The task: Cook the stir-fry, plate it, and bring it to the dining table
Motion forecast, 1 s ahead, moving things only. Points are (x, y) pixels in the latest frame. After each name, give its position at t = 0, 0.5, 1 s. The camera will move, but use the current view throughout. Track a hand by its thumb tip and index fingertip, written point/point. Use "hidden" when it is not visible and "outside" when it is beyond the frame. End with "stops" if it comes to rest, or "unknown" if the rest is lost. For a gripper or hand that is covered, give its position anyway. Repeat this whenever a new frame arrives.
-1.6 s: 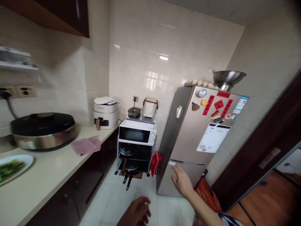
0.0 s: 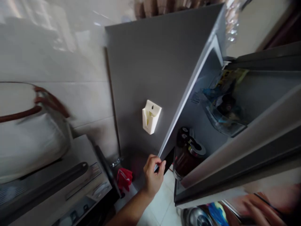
upper refrigerator door: (249, 136) (275, 145) (280, 144)
bottle of red chili sauce: (186, 161) (215, 171) (233, 175)
silver bottle lid with black strap: (197, 148) (224, 161) (239, 165)
left hand: (163, 161)/(163, 166) (219, 188)/(205, 154) (238, 189)/(221, 162)

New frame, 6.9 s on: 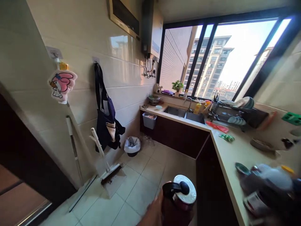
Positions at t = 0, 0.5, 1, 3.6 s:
bottle of red chili sauce: hidden (182, 130) (175, 118) hidden
silver bottle lid with black strap: hidden (183, 125) (171, 113) hidden

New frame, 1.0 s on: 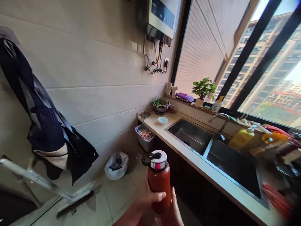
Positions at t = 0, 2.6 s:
left hand: (164, 195)/(160, 170) outside
right hand: (169, 188)/(156, 188) (25, 125)/(21, 124)

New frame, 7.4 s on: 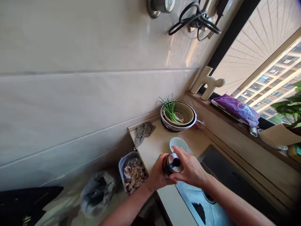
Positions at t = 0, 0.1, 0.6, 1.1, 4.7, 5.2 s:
bottle of red chili sauce: (169, 169) (170, 173) (175, 179) hidden (172, 173) (169, 171)
left hand: (175, 182)/(169, 156) (169, 177)/(169, 152) (168, 181)/(179, 176) (173, 180)/(175, 170) (173, 173)/(176, 157) (175, 163)/(175, 154)
right hand: (172, 177)/(173, 152) (180, 181)/(187, 146) (164, 179)/(171, 160) unknown

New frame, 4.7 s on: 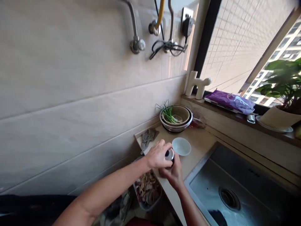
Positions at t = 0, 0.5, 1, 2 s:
silver bottle lid with black strap: (168, 154) hidden hidden (142, 145)
left hand: (171, 165)/(172, 152) (174, 158)/(174, 150) unknown

